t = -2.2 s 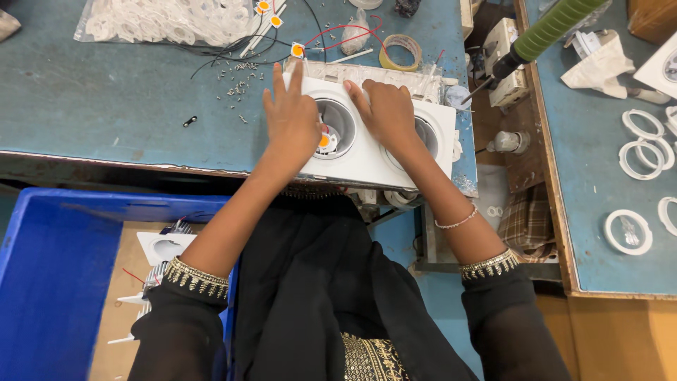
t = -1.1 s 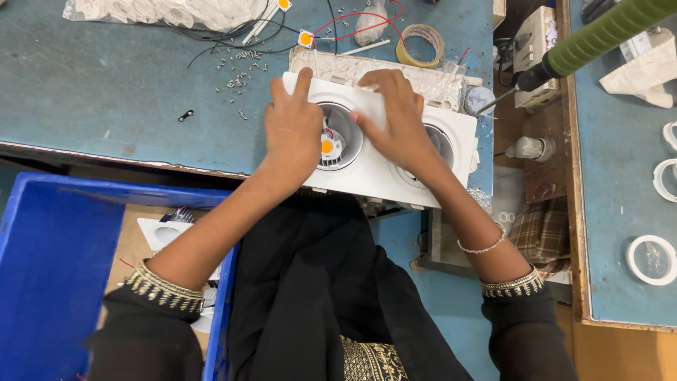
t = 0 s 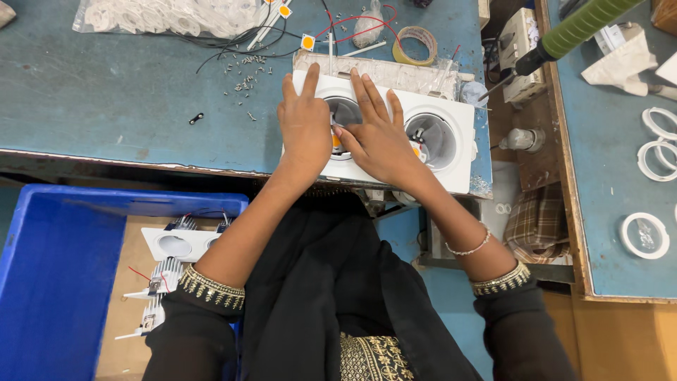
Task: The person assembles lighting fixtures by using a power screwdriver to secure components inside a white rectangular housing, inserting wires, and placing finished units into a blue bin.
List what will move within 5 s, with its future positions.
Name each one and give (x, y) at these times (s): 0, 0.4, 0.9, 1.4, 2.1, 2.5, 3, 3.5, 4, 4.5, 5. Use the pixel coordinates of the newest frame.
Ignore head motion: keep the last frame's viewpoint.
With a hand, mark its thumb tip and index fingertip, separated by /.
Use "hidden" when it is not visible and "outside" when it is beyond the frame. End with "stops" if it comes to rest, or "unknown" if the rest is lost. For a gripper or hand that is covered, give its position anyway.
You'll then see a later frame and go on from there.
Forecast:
small black clip: (196, 119) (196, 119) (196, 119) (196, 119) (196, 119) (196, 119) (196, 119) (196, 119) (196, 119) (211, 90) (330, 110)
left hand: (324, 124)/(321, 119) (323, 134)/(319, 139) (319, 132)/(322, 137) (317, 125)/(330, 123) (320, 85)/(340, 88) (319, 88)/(341, 91) (316, 86)/(340, 90) (312, 87)/(335, 92) (203, 121)/(182, 107) (214, 96)/(208, 93) (326, 114)/(325, 108)
right hand: (338, 135)/(342, 137) (341, 135)/(342, 134) (350, 131)/(338, 128) (345, 136)/(341, 130) (347, 135)/(341, 129) (349, 136)/(342, 130) (350, 136)/(341, 128) (351, 137)/(330, 129) (346, 131)/(330, 112) (346, 129)/(340, 109) (338, 117)/(337, 109)

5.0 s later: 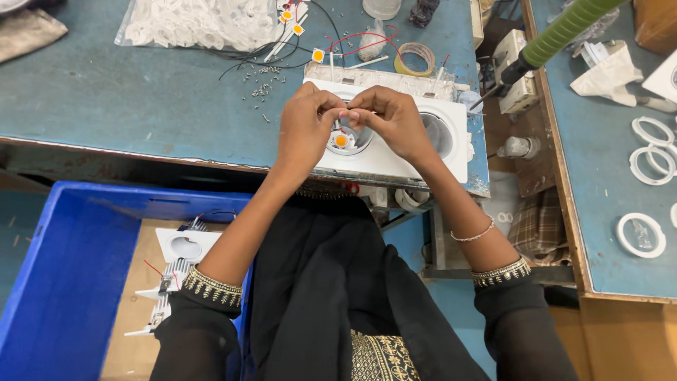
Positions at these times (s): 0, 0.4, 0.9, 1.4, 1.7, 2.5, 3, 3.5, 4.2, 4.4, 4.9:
green power screwdriver: (555, 34) (555, 34) (555, 34) (561, 44) (597, 85) (441, 35) (426, 31) (397, 31) (425, 45) (426, 48) (434, 46)
left hand: (343, 111)/(342, 107) (346, 111)/(346, 106) (340, 127)/(341, 122) (327, 115)/(327, 110) (324, 117)/(325, 109) (331, 117)/(330, 113) (333, 117)/(333, 114) (331, 118)/(332, 116) (324, 124)/(325, 130) (326, 130)/(326, 138) (328, 139)/(326, 141)
right hand: (354, 113)/(353, 107) (359, 112)/(358, 109) (452, 44)/(479, 28) (650, 19)/(618, 30) outside/(609, 45) (476, 35)/(411, 42) (467, 28)/(405, 40) (417, 12)/(373, 31) (480, 16)/(411, 25) (475, 18)/(411, 30) (475, 27)/(413, 33)

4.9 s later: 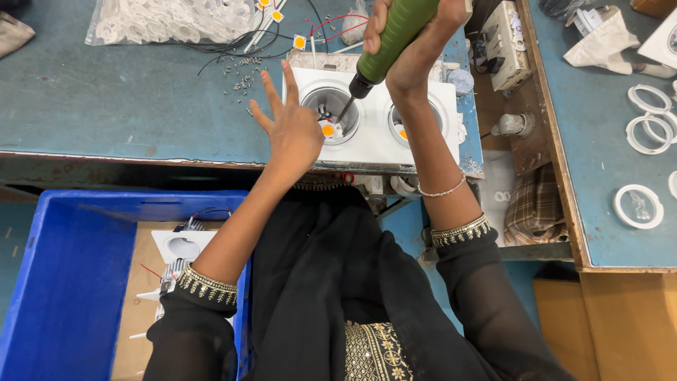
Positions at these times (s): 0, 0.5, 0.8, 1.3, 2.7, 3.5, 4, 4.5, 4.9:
green power screwdriver: (396, 34) (408, 36) (406, 38) (403, 38) (376, 35) (368, 34) (339, 32) (341, 24) (358, 17)
right hand: (456, 1)/(391, 12) (471, 11)/(399, 23) (461, 5)/(396, 23) (462, 10)/(396, 20) (417, 4)/(370, 18) (404, 3)/(358, 20) outside/(328, 25) outside/(331, 6) outside

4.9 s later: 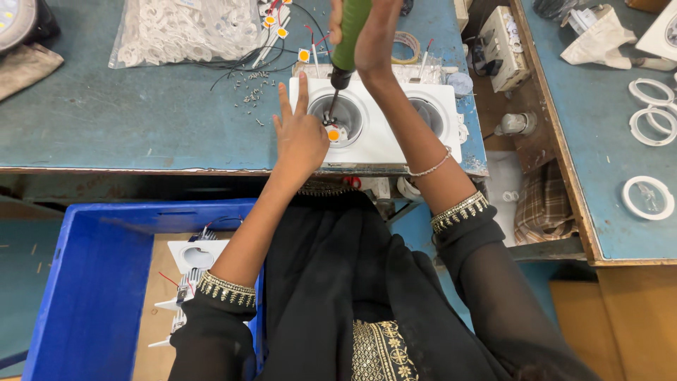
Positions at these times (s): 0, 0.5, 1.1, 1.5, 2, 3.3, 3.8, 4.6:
green power screwdriver: (352, 25) (360, 27) (352, 28) (347, 34) (343, 32) (327, 35) (357, 31) (358, 36)
right hand: outside/(345, 6) outside/(359, 1) outside/(346, 9) outside/(341, 16) outside/(337, 15) outside/(319, 21) outside/(349, 12) outside/(351, 17)

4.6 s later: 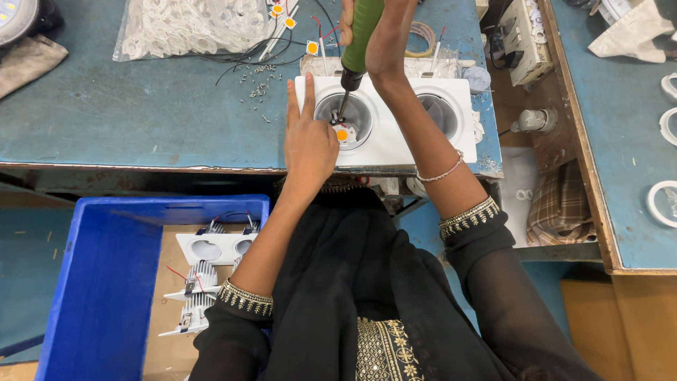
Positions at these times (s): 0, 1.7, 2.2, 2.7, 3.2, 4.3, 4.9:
white twin downlight housing with orange LEDs: (385, 121) (375, 120) (371, 122) (377, 125) (360, 124) outside outside
green power screwdriver: (363, 30) (474, 12) outside stops
left hand: (326, 127)/(323, 136) (322, 129)/(309, 107) (320, 133)/(313, 107) (317, 141)/(310, 109) (291, 137)/(264, 103) outside outside
right hand: outside/(356, 9) outside (573, 79)/(662, 51) (443, 138)/(437, 137) (437, 144)/(439, 131) (188, 346)/(149, 323) (319, 224)/(315, 214)

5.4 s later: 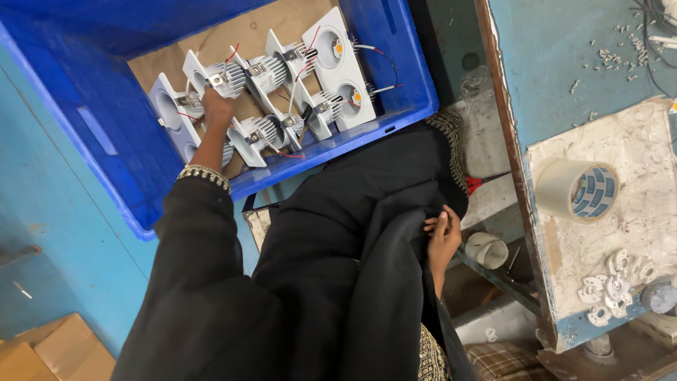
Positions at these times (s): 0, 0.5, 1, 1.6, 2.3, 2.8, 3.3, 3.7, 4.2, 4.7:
white twin downlight housing with orange LEDs: (231, 108) (243, 107) (237, 133) hidden hidden hidden hidden hidden hidden hidden
white twin downlight housing without LEDs: outside outside outside outside outside outside outside outside (627, 334) (606, 218)
wide clear tape roll with blue core: (579, 190) (579, 190) (579, 190) (579, 190) (579, 190) (579, 190) (579, 190) (579, 190) (568, 250) (559, 303)
left hand: (228, 99)/(218, 92) (239, 97)/(235, 85) (244, 138)/(239, 136) (321, 260)/(332, 234) unknown
right hand: (444, 214)/(442, 206) (445, 213)/(443, 207) (444, 218)/(440, 212) (465, 342)/(460, 327) outside outside outside outside (551, 376)/(558, 346) (563, 307)/(592, 309)

